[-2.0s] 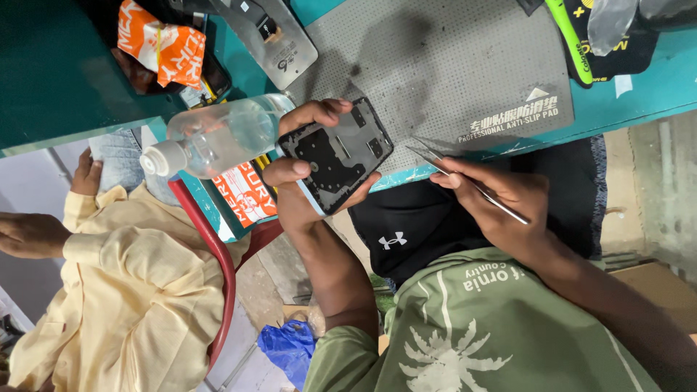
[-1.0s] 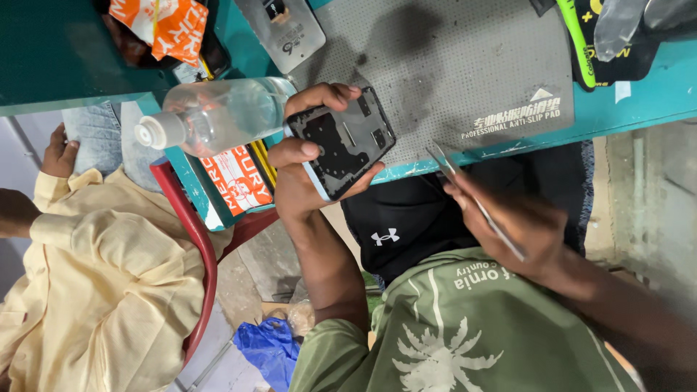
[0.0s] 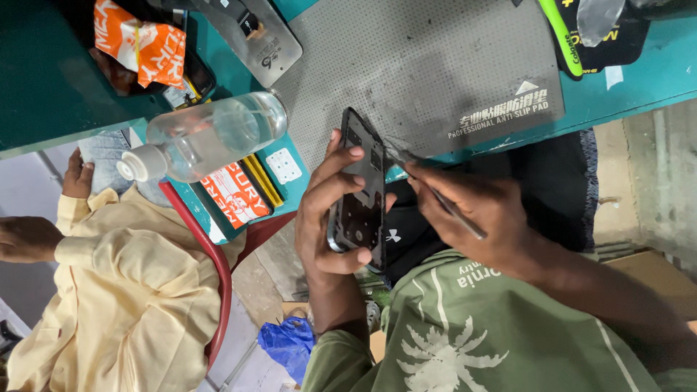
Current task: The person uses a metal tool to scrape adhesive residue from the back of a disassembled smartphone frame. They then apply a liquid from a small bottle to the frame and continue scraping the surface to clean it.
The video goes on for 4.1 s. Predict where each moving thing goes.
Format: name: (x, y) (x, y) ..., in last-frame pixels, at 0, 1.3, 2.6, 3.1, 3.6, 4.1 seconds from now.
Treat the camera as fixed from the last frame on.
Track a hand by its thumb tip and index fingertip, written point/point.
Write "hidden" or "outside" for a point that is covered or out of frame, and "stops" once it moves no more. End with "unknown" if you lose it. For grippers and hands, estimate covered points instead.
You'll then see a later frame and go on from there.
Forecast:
metal tweezers: (436, 192) (437, 203) (438, 198) (418, 213) (415, 211) (434, 203)
left hand: (387, 235)/(353, 183) (354, 228)/(342, 167) (383, 248)/(354, 185) (371, 248)/(354, 178) (367, 243)/(351, 176) (391, 240)/(359, 187)
right hand: (418, 186)/(412, 162) (425, 195)/(422, 171) (424, 197)/(419, 168) (409, 208)/(406, 183) (407, 206)/(403, 178) (415, 199)/(411, 168)

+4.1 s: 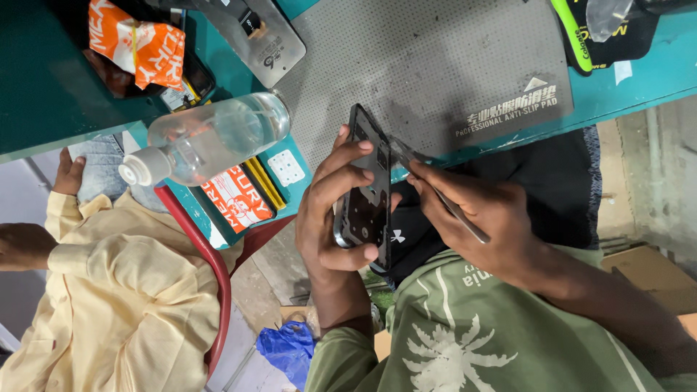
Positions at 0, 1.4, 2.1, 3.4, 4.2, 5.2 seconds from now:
disassembled smartphone frame: (367, 187) (374, 185) (368, 182) (365, 186) (336, 172) (326, 166)
metal tweezers: (439, 194) (422, 204) (421, 204) (447, 194) (449, 183) (436, 204)
left hand: (398, 232)/(365, 178) (394, 244)/(366, 174) (378, 236)/(360, 165) (383, 237)/(357, 176) (383, 187)/(328, 159) (371, 188)/(304, 140)
right hand: (419, 191)/(416, 159) (412, 200)/(408, 174) (410, 200)/(409, 175) (431, 191)/(428, 164) (431, 179)/(429, 151) (423, 198)/(423, 168)

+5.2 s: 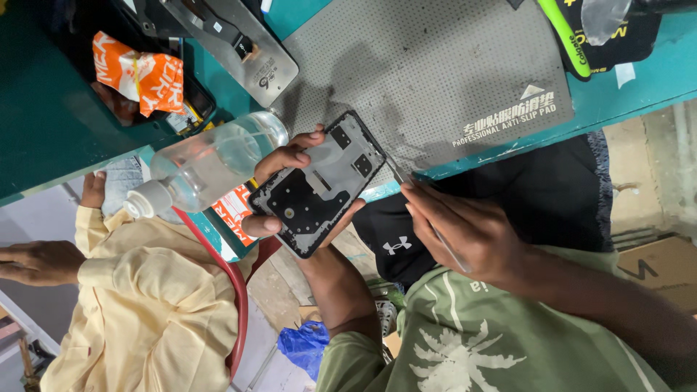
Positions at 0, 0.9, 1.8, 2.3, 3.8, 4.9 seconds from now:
metal tweezers: (427, 218) (450, 193) (449, 194) (449, 195) (453, 175) (465, 147)
left hand: (364, 202)/(295, 160) (366, 202)/(288, 195) (367, 207)/(281, 212) (369, 199)/(283, 206) (368, 200)/(285, 201) (379, 199)/(314, 207)
right hand: (415, 210)/(412, 182) (428, 191)/(421, 163) (428, 189)/(420, 164) (428, 193)/(420, 165) (432, 177)/(421, 159) (442, 154)/(422, 148)

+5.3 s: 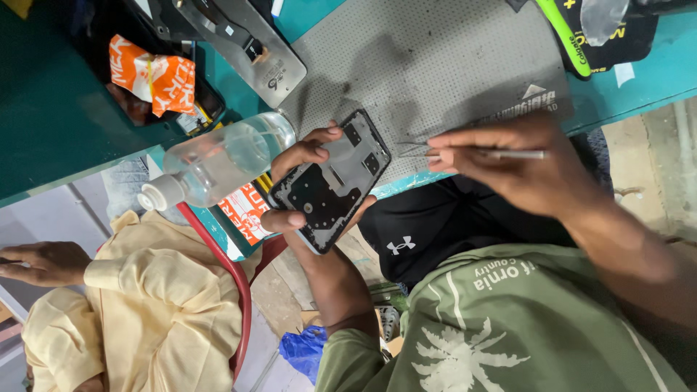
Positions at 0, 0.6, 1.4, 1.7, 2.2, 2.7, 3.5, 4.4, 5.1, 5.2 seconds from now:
metal tweezers: (473, 151) (453, 193) (448, 191) (449, 191) (449, 192) (441, 196) (454, 197) (433, 179) (431, 177) (436, 181)
left hand: (383, 200)/(309, 209) (378, 194)/(294, 198) (376, 195)/(293, 197) (376, 194)/(291, 196) (376, 195)/(291, 196) (376, 193)/(294, 195) (370, 195)/(297, 190) (374, 193)/(299, 190) (383, 190)/(308, 194) (383, 188)/(309, 189)
right hand: (449, 156)/(431, 144) (433, 189)/(425, 166) (431, 188)/(421, 166) (433, 187)/(426, 166) (432, 188)/(424, 167) (421, 188)/(415, 164) (436, 190)/(429, 169) (413, 173)/(407, 146) (409, 172)/(401, 146) (413, 174)/(405, 150)

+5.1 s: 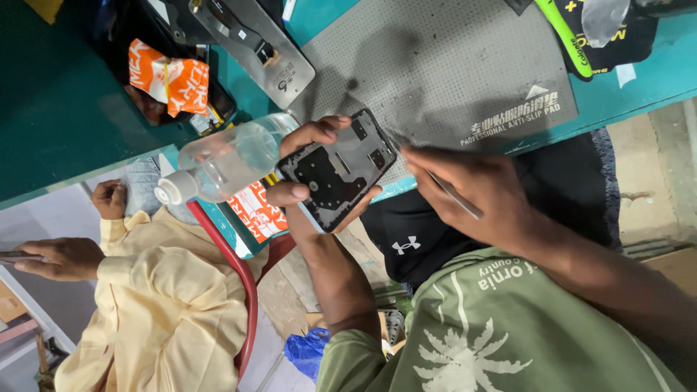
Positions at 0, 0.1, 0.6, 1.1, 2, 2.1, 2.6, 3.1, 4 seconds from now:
metal tweezers: (436, 179) (441, 183) (445, 177) (429, 149) (416, 153) (414, 155) (420, 159) (411, 163) (484, 158)
left hand: (388, 190)/(314, 191) (388, 188)/(314, 187) (392, 187)/(319, 180) (391, 186)/(317, 180) (390, 189)/(314, 178) (389, 188)/(313, 178) (387, 187)/(312, 177) (387, 186)/(311, 175) (379, 190)/(298, 183)
right hand: (414, 173)/(407, 147) (418, 176)/(411, 151) (427, 175)/(420, 150) (406, 144)/(405, 122) (404, 152)/(400, 128) (403, 154)/(398, 128) (408, 158)/(405, 131) (400, 156)/(398, 137) (465, 155)/(465, 133)

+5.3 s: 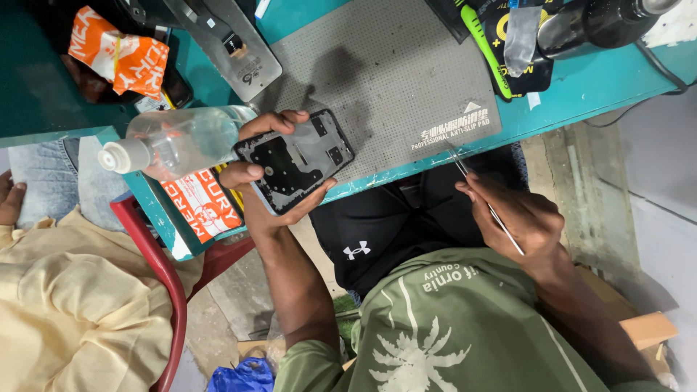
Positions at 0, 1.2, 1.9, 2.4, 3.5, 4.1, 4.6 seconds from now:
disassembled smartphone frame: (294, 161) (291, 165) (296, 173) (269, 182) (299, 168) (319, 154) (291, 160)
metal tweezers: (486, 201) (494, 197) (526, 198) (391, 94) (340, 107) stops
green and black toothbrush: (484, 46) (484, 46) (484, 46) (484, 46) (476, 150) (429, 186) (489, 136)
left hand: (338, 182)/(258, 168) (335, 185)/(256, 169) (338, 193)/(255, 179) (234, 220)/(216, 130) (268, 204)/(267, 80) (284, 186)/(290, 69) (262, 188)/(273, 88)
right hand: (478, 189)/(477, 172) (482, 184)/(481, 179) (515, 185)/(516, 166) (432, 114)/(401, 86) (409, 199)/(399, 190) (383, 209)/(358, 215) (419, 169)/(409, 168)

